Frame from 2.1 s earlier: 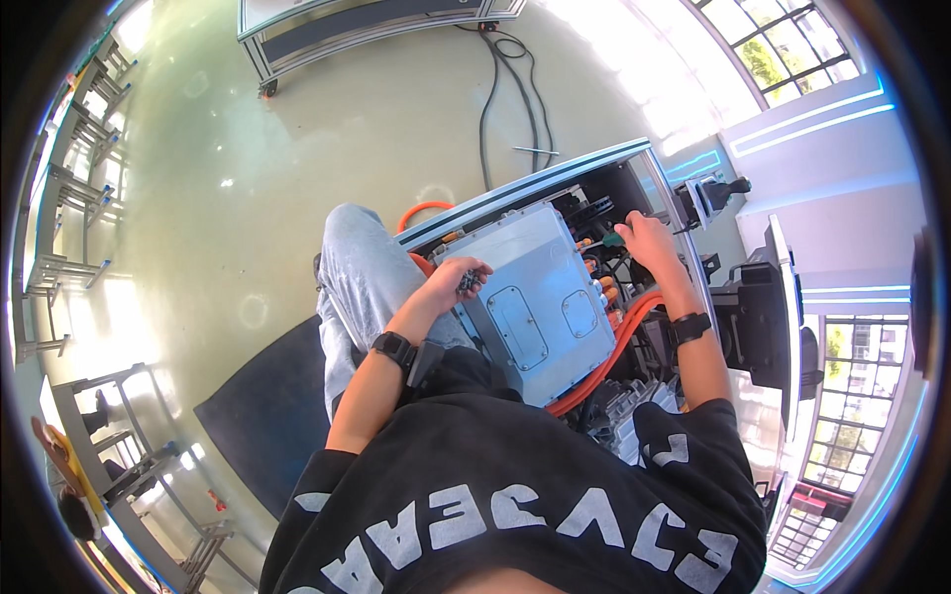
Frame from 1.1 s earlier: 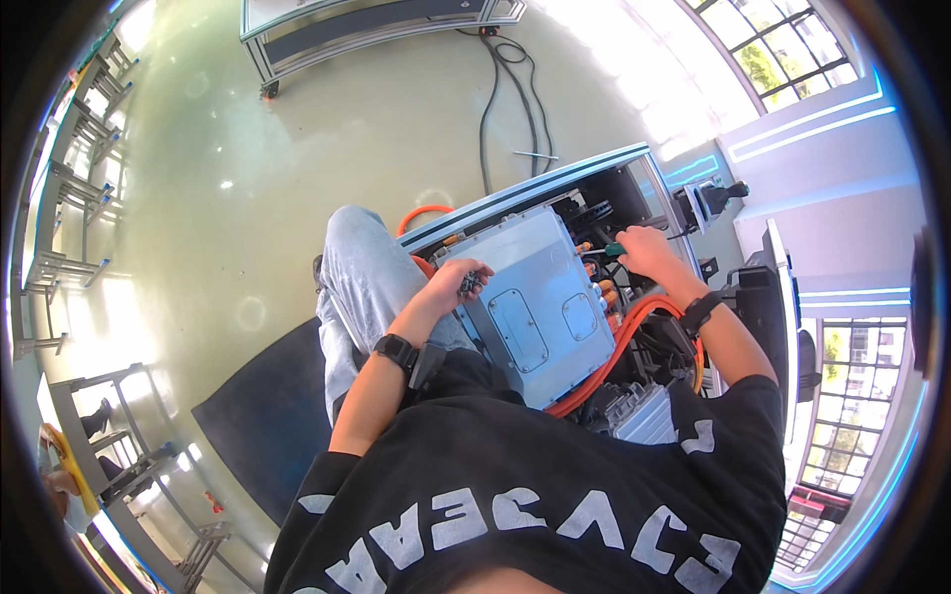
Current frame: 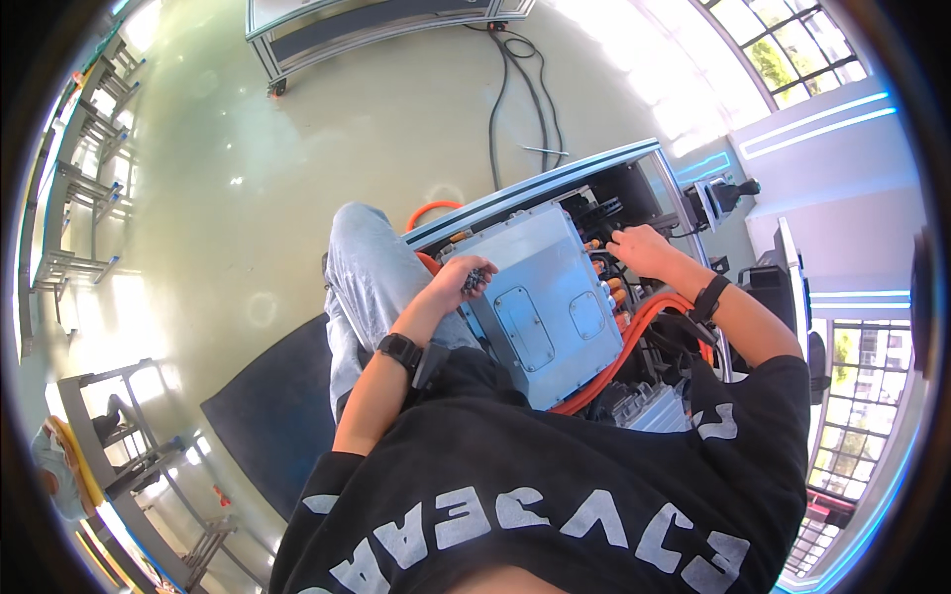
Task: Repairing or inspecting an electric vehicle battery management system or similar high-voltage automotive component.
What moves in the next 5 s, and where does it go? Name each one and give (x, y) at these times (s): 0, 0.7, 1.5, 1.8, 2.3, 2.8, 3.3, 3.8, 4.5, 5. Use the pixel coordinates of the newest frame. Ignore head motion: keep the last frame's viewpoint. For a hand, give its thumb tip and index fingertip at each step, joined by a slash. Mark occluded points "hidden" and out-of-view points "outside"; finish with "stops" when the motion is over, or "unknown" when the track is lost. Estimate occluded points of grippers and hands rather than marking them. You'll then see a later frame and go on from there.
right hand: (626, 254)/(613, 245) (632, 230)/(639, 234) (641, 264)/(621, 255) (633, 255)/(618, 251) (622, 255)/(617, 248) (637, 262)/(617, 255) (641, 266)/(623, 258) (631, 262)/(620, 250) (626, 256)/(617, 246) (622, 269)/(618, 267)

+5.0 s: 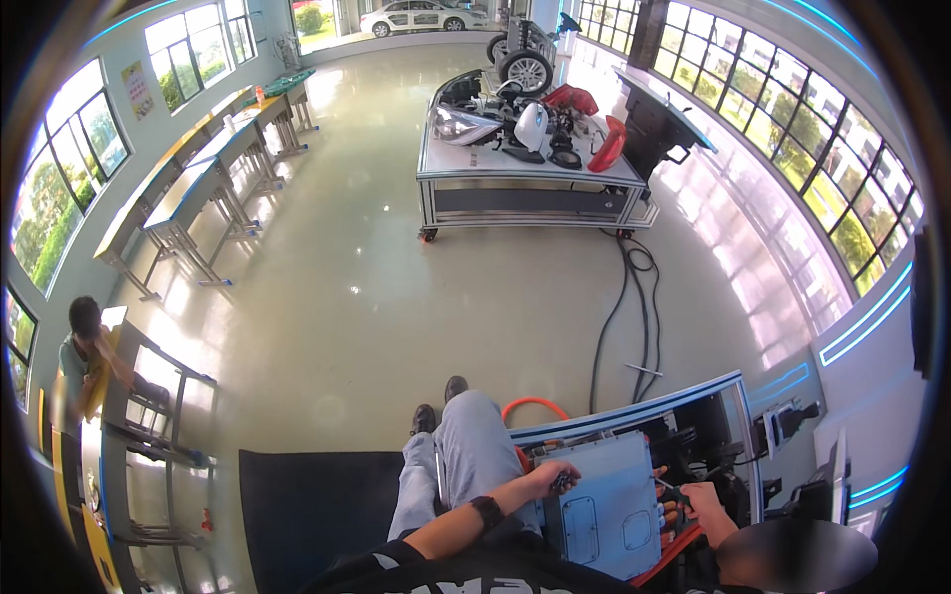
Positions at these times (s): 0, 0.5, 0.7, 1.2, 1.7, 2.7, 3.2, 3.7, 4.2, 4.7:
green-handled screwdriver: (678, 493) (598, 496) (594, 503) (596, 504) (598, 504) (593, 504) (667, 480) (674, 470) (679, 456) (680, 448)
left hand: (572, 471)/(579, 476) (561, 453)/(576, 458) (567, 453)/(575, 461) (566, 447)/(576, 458) (571, 450)/(575, 461) (573, 449)/(579, 464) (569, 455)/(577, 466) stops
right hand: (680, 492)/(677, 490) (609, 510)/(602, 500) (604, 516)/(598, 505) unknown

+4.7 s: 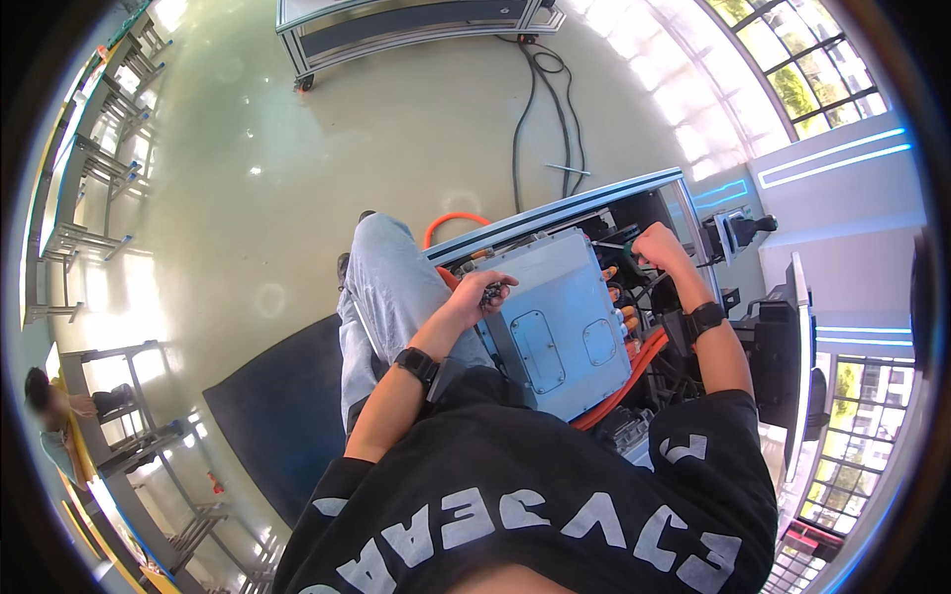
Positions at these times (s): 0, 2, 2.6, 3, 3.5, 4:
green-handled screwdriver: (629, 248) (621, 226) stops
right hand: (638, 246)/(639, 251) (629, 214)/(636, 205) (637, 220)/(645, 215) (633, 218)/(641, 212) (640, 227)/(650, 217) (634, 236)/(643, 216)

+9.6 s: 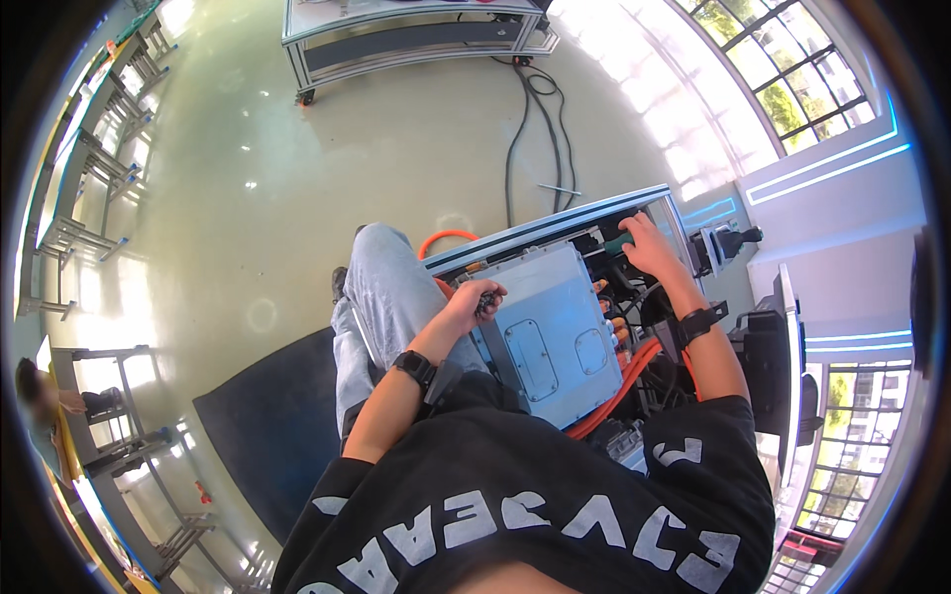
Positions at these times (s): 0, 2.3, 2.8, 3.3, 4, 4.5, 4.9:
right hand: (622, 236)/(625, 227) (619, 257)/(616, 250) (615, 247)/(619, 246) (623, 259)/(624, 254) (606, 241)/(612, 241) (616, 241)/(613, 232) (624, 262)/(609, 256)

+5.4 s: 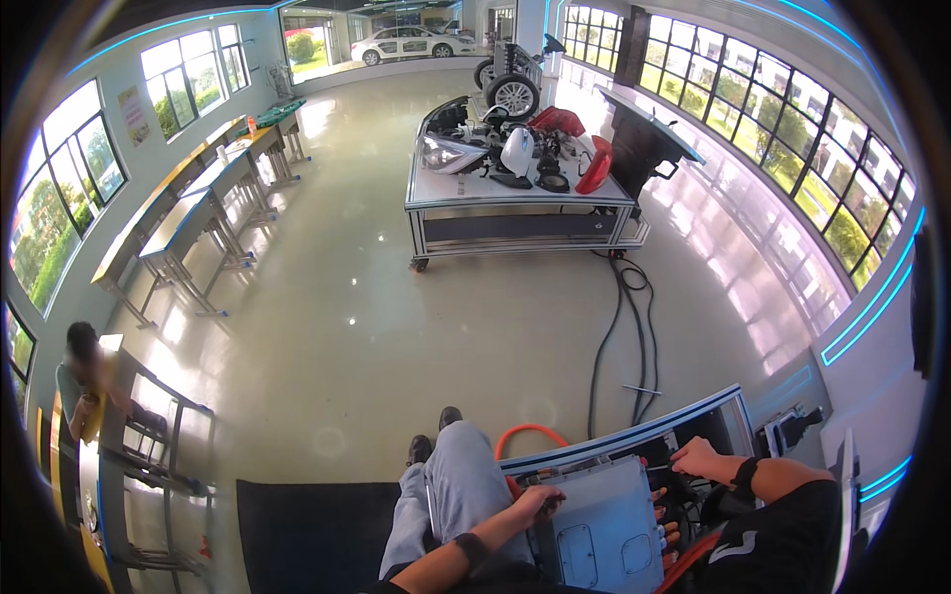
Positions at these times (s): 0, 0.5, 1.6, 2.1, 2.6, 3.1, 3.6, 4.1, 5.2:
green-handled screwdriver: (672, 465) (671, 464) (580, 520) (583, 525) (579, 522) (576, 525) (582, 536) (626, 514) (664, 464)
left hand: (558, 490)/(564, 497) (563, 489)/(573, 492) (554, 473)/(560, 477) (562, 472)/(563, 480) (555, 466)/(558, 478) (558, 470)/(560, 479) (562, 476)/(562, 485) (560, 484)/(568, 486) (557, 484)/(567, 488)
right hand: (676, 467)/(672, 459) (676, 466)/(673, 462) (579, 526)/(579, 536) (580, 526)/(574, 534) (578, 523)/(574, 531) (577, 524)/(571, 534) (589, 527)/(575, 543) (628, 500)/(619, 514) (670, 465)/(675, 461)

